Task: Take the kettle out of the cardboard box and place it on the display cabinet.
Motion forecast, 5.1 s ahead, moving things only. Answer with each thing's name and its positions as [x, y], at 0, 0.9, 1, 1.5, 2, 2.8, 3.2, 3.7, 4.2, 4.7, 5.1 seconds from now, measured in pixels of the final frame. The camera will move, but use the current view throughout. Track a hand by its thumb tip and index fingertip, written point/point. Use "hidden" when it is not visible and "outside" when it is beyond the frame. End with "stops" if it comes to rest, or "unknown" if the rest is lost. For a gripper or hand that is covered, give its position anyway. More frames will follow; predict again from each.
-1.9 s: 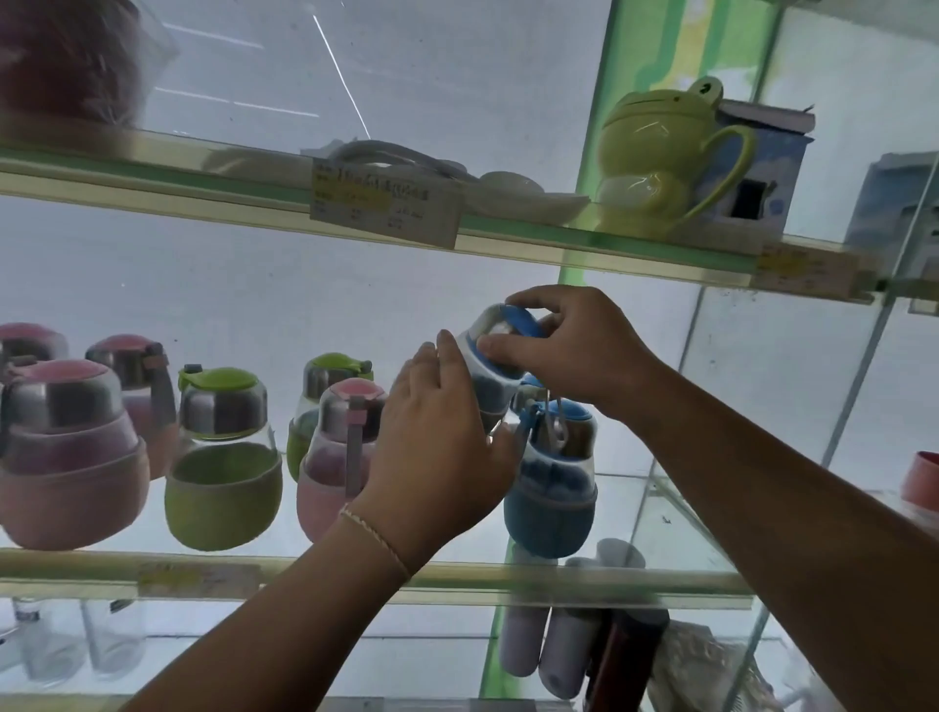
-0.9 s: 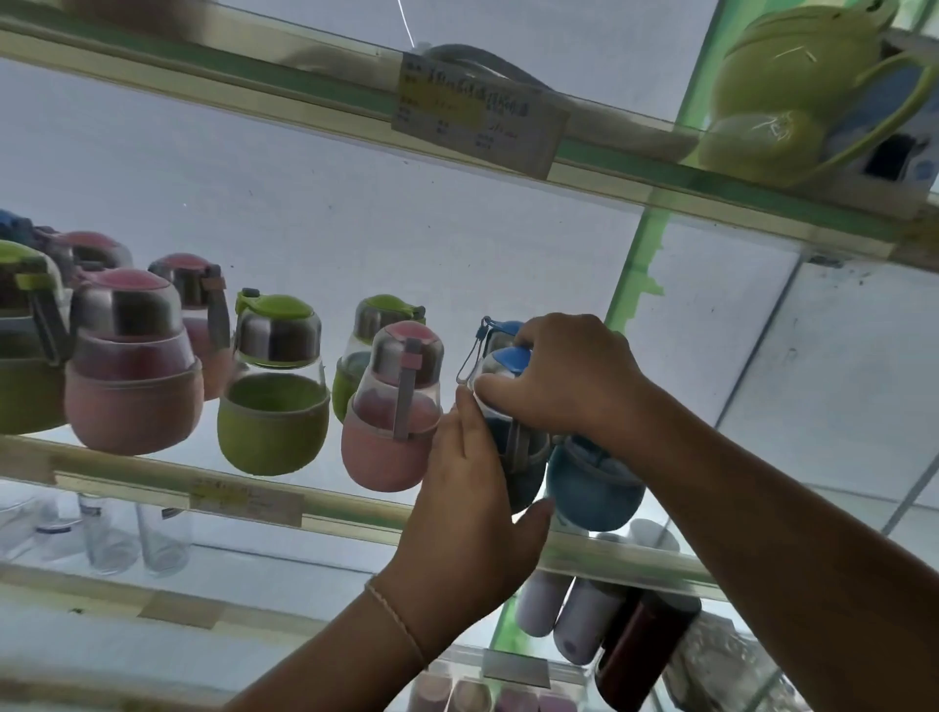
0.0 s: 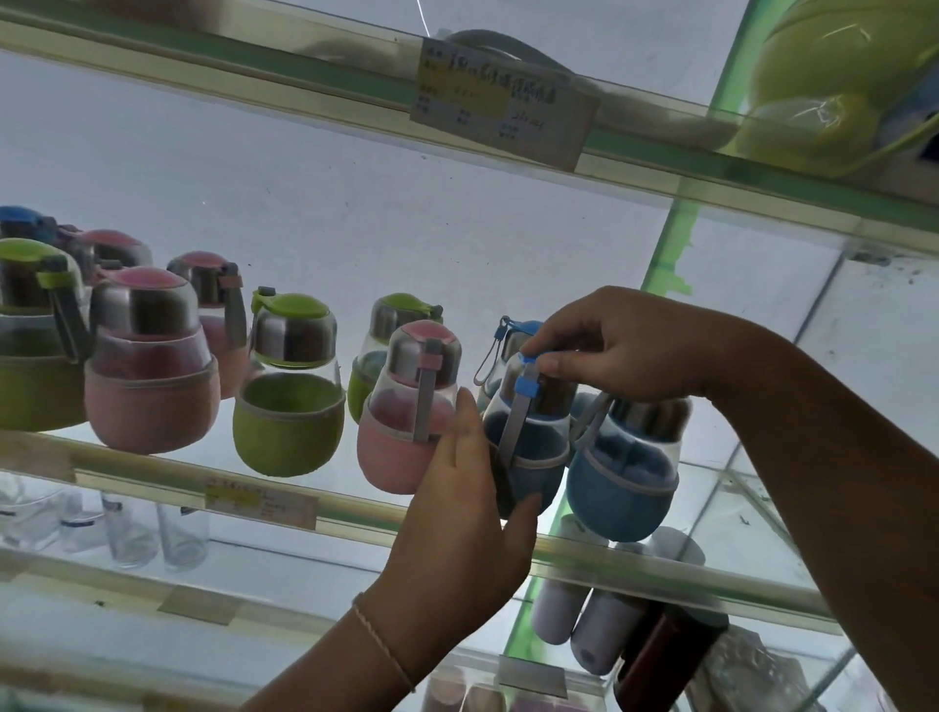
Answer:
glass bottle with blue sleeve and lid: [531, 436] [534, 435] [534, 434] [535, 437] [533, 435] [537, 436] [535, 433] [525, 456] stops
glass bottle with blue sleeve and lid: [628, 465] [628, 465] [628, 465] [628, 465] [633, 459] [636, 460] [635, 461] [643, 478] [634, 500] stops
left hand: [543, 496]/[476, 386] [538, 486]/[483, 379] [536, 483]/[478, 378] [527, 490]/[475, 384] [566, 490]/[483, 378] [559, 488]/[480, 373] [555, 489]/[479, 380] [583, 472]/[525, 351] [439, 412]/[417, 348] [141, 322]/[133, 251] outside
right hand: [532, 367]/[517, 354] [510, 389]/[522, 356] [514, 389]/[524, 355] [521, 376]/[528, 349] [614, 413]/[604, 376] [618, 411]/[620, 400] [611, 404]/[618, 399] [612, 412]/[598, 339] [531, 328]/[531, 289] [245, 247]/[259, 204] [3, 195]/[27, 173]

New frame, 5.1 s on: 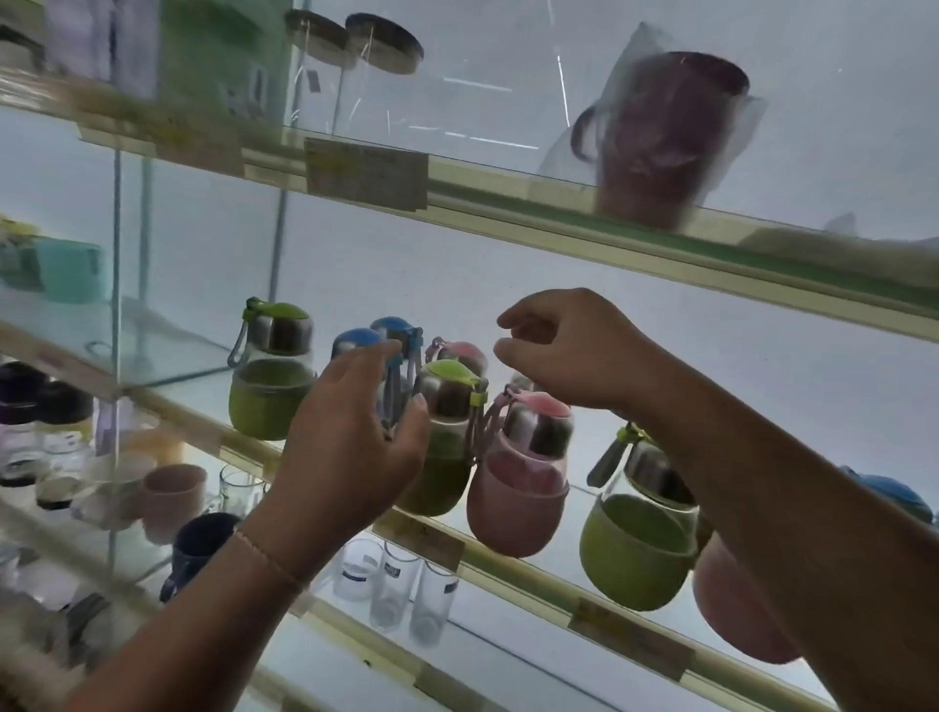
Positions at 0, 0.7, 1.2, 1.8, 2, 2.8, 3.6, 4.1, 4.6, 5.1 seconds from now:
glass bottle with green sleeve and lid: [643, 526] [643, 526] [643, 526] [672, 508] [667, 503] [640, 449] [743, 467] stops
glass bottle with pink sleeve and lid: [741, 595] [741, 595] [741, 595] [741, 595] [741, 595] [741, 595] [741, 595] [773, 550] [762, 543] [650, 510]
glass bottle with green sleeve and lid: [710, 491] [710, 491] [710, 491] [710, 491] [710, 491] [710, 491] [710, 491] [710, 491] [697, 472] [715, 513]
left hand: [428, 402]/[407, 343] [420, 425]/[419, 375] [621, 473]/[612, 407] [706, 568]/[630, 437] [689, 556]/[615, 435] [675, 545]/[630, 458] [677, 543]/[649, 464] [865, 633]/[753, 475] [841, 603]/[763, 523] [719, 570]/[633, 442]
right hand: [497, 343]/[494, 320] [443, 350]/[452, 327] [645, 390]/[646, 371] [671, 475]/[645, 416] [654, 473]/[626, 418] [618, 432]/[607, 384] [706, 422]/[710, 392] [718, 439]/[722, 420] [709, 463]/[710, 425] [703, 463]/[712, 444]

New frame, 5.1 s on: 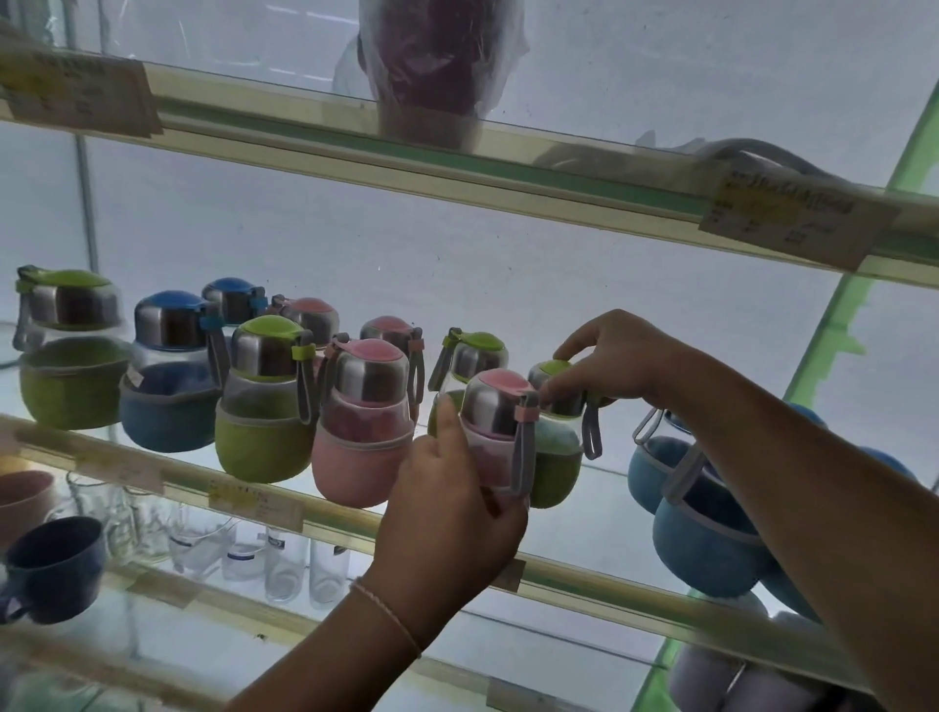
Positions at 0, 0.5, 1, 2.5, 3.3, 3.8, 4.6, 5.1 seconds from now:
glass bottle with pink sleeve and lid: [491, 443] [479, 435] [457, 451] stops
glass bottle with green sleeve and lid: [555, 437] [551, 442] [553, 443] [531, 497] [32, 337] outside outside outside
left hand: [540, 489]/[460, 379] [515, 487]/[435, 391] [548, 517]/[491, 439] [604, 576]/[482, 423] [112, 398]/[17, 286] outside outside outside
right hand: [541, 392]/[554, 374] [543, 395]/[557, 369] [539, 393]/[555, 369] [510, 427]/[509, 373] outside/[52, 240] outside outside outside/[32, 244]

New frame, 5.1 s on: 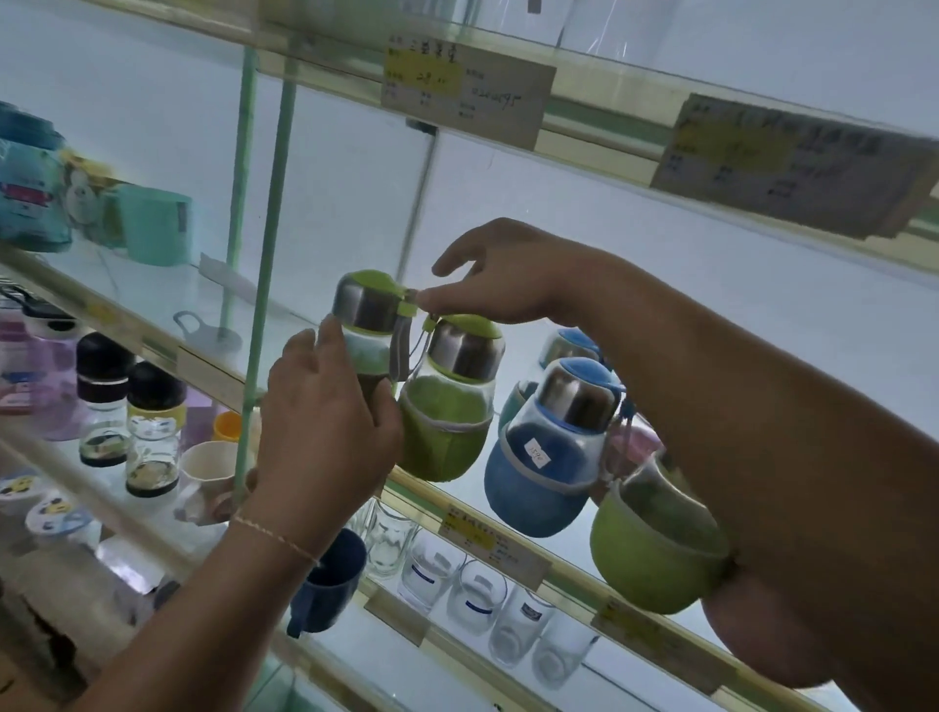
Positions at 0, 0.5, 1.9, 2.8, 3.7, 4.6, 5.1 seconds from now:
glass bottle with blue sleeve and lid: [552, 449] [564, 436] [792, 603] outside outside outside outside
left hand: [386, 387]/[332, 316] [587, 477]/[557, 418] outside/[880, 585] outside outside outside outside
right hand: [413, 297]/[433, 276] [573, 348]/[562, 333] outside/[912, 532] outside outside outside outside

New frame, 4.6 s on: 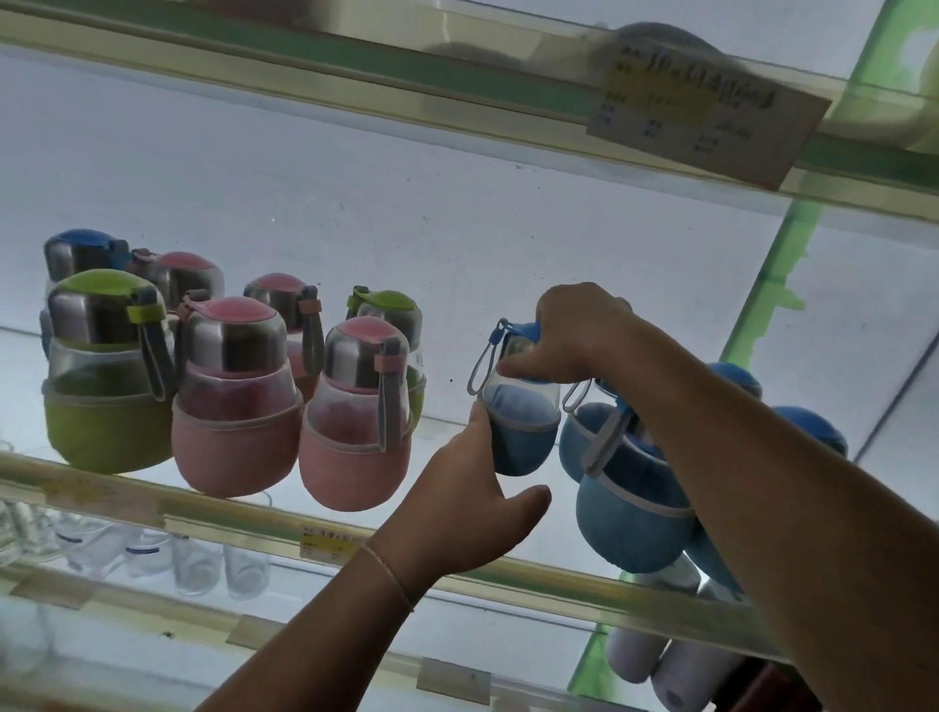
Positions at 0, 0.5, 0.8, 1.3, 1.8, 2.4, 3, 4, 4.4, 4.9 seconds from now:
glass bottle with blue sleeve and lid: [76, 272] [76, 272] [76, 272] [76, 272] [59, 306] outside outside outside [166, 455] [498, 456]
left hand: [555, 478]/[526, 398] [475, 453]/[468, 385] [181, 323]/[197, 259] outside [10, 332]/outside [11, 336]/outside outside outside [268, 653]/[0, 458] [563, 578]/[426, 406]
right hand: [504, 356]/[548, 348] [488, 334]/[523, 307] [311, 240]/[348, 238] [54, 217]/[107, 209] outside/[99, 246] outside outside/[26, 268] outside [175, 370]/[194, 315] [524, 389]/[501, 331]

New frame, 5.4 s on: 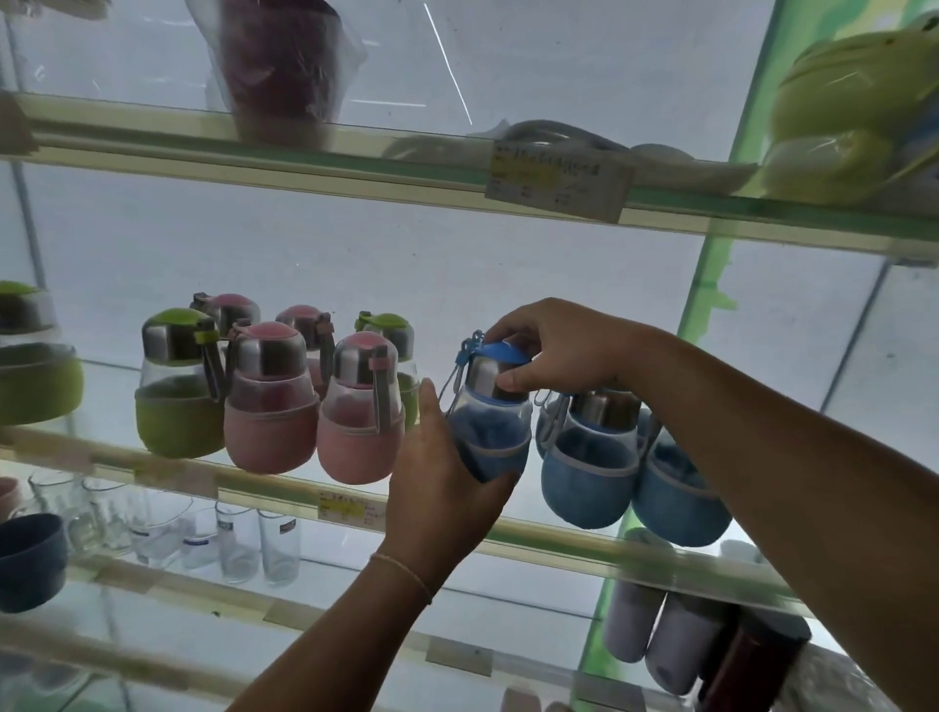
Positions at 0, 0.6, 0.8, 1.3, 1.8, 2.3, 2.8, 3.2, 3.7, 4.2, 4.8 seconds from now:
glass bottle with green sleeve and lid: [390, 338] [390, 338] [390, 338] [390, 338] [390, 338] [384, 340] [396, 313] [352, 263] [256, 244] [168, 234] [124, 294]
glass bottle with blue sleeve and lid: [490, 415] [500, 427] [503, 427] [501, 438] [498, 452] [498, 452] [498, 452] [498, 452] [498, 452] [498, 452] hidden
left hand: [534, 458]/[434, 368] [544, 464]/[443, 375] [541, 469]/[442, 380] [408, 468]/[383, 419] [302, 380]/[306, 332] [300, 393]/[293, 319] [330, 360]/[316, 289] [327, 333]/[296, 271] [214, 304]/[179, 240] [92, 293]/[53, 224] [76, 329]/[52, 269]
right hand: [498, 381]/[481, 347] [501, 393]/[490, 368] [502, 393]/[490, 369] [480, 381]/[474, 344] [349, 311]/[376, 296] [352, 347]/[376, 340] [362, 307]/[378, 280] [335, 258]/[340, 217] [251, 279]/[244, 207] [154, 261]/[143, 196] [102, 259]/[122, 228]

